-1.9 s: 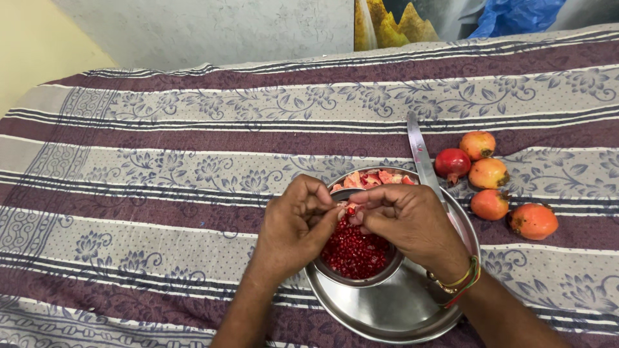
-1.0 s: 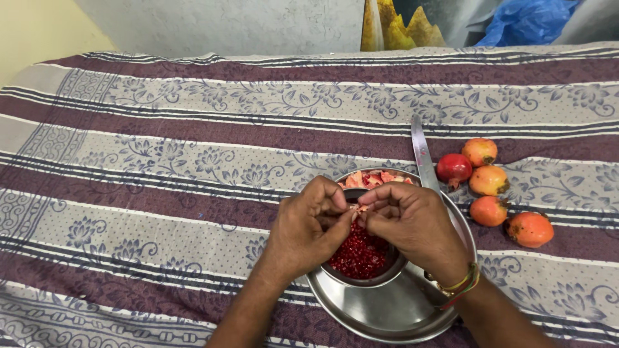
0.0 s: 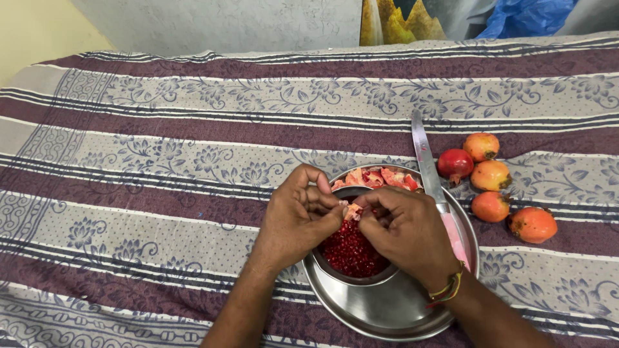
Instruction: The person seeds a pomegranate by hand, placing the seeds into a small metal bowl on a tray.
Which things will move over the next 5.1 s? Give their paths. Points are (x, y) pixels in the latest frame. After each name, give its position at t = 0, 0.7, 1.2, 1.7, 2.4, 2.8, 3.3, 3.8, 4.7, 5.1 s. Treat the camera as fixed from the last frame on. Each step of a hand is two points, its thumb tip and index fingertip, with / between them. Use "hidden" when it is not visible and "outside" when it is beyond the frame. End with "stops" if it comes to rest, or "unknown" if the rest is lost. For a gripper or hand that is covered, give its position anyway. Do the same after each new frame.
small pomegranate piece with pale rind: (352, 212) (347, 213) (363, 204) (361, 211) (355, 220) (350, 218) (350, 215) (342, 216) (347, 220) (345, 215)
left hand: (340, 206)/(328, 190) (338, 202)/(329, 186) (351, 231)/(345, 195) (346, 224)/(349, 213) (344, 219)/(342, 212) (337, 218)/(334, 197) (331, 218)/(328, 192) (328, 217)/(323, 186) (339, 218)/(335, 194) (334, 211)/(328, 187)
right hand: (363, 219)/(358, 205) (354, 235)/(352, 201) (369, 206)/(366, 206) (367, 218)/(360, 219) (353, 238)/(354, 201) (359, 221)/(354, 202) (371, 209)/(354, 199) (368, 217)/(350, 207) (358, 221)/(350, 206) (368, 218)/(354, 205)

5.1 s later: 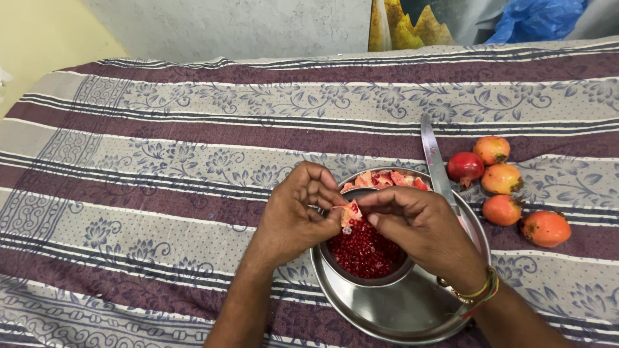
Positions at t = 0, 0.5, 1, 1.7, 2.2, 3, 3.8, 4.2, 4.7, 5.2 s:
small pomegranate piece with pale rind: (350, 214) (354, 209) (351, 205) (355, 203) (355, 204) (354, 202) (356, 197) (360, 197) (360, 193) (351, 196)
left hand: (340, 210)/(333, 186) (349, 216)/(349, 207) (343, 205)/(353, 202) (343, 202)/(351, 199) (348, 203)/(354, 200) (341, 199)/(348, 201) (341, 198)/(351, 193) (346, 198)/(354, 197) (348, 197)/(353, 195) (337, 195)/(346, 190)
right hand: (374, 218)/(360, 204) (372, 211)/(361, 202) (366, 215)/(361, 201) (363, 215)/(361, 199) (364, 211)/(368, 198) (362, 221)/(366, 190) (358, 215)/(366, 196) (362, 211)/(375, 207) (358, 212)/(369, 192) (379, 214)/(365, 194)

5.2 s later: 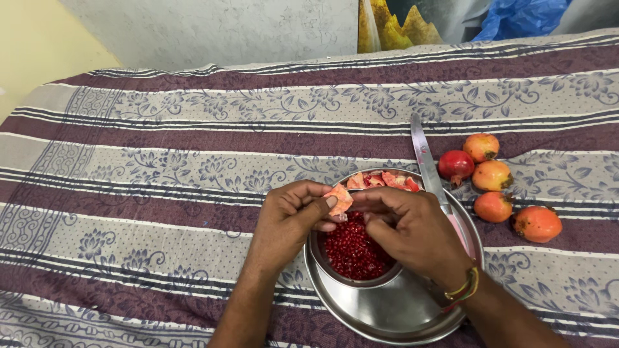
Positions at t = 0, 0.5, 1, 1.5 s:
small pomegranate piece with pale rind: (339, 200) (362, 195) (403, 190) (418, 194)
left hand: (328, 199)/(337, 194) (343, 210)/(345, 186) (313, 174)/(329, 166) (368, 279)/(355, 181)
right hand: (369, 217)/(355, 198) (375, 206)/(365, 190) (405, 188)/(405, 176) (481, 184)/(509, 148)

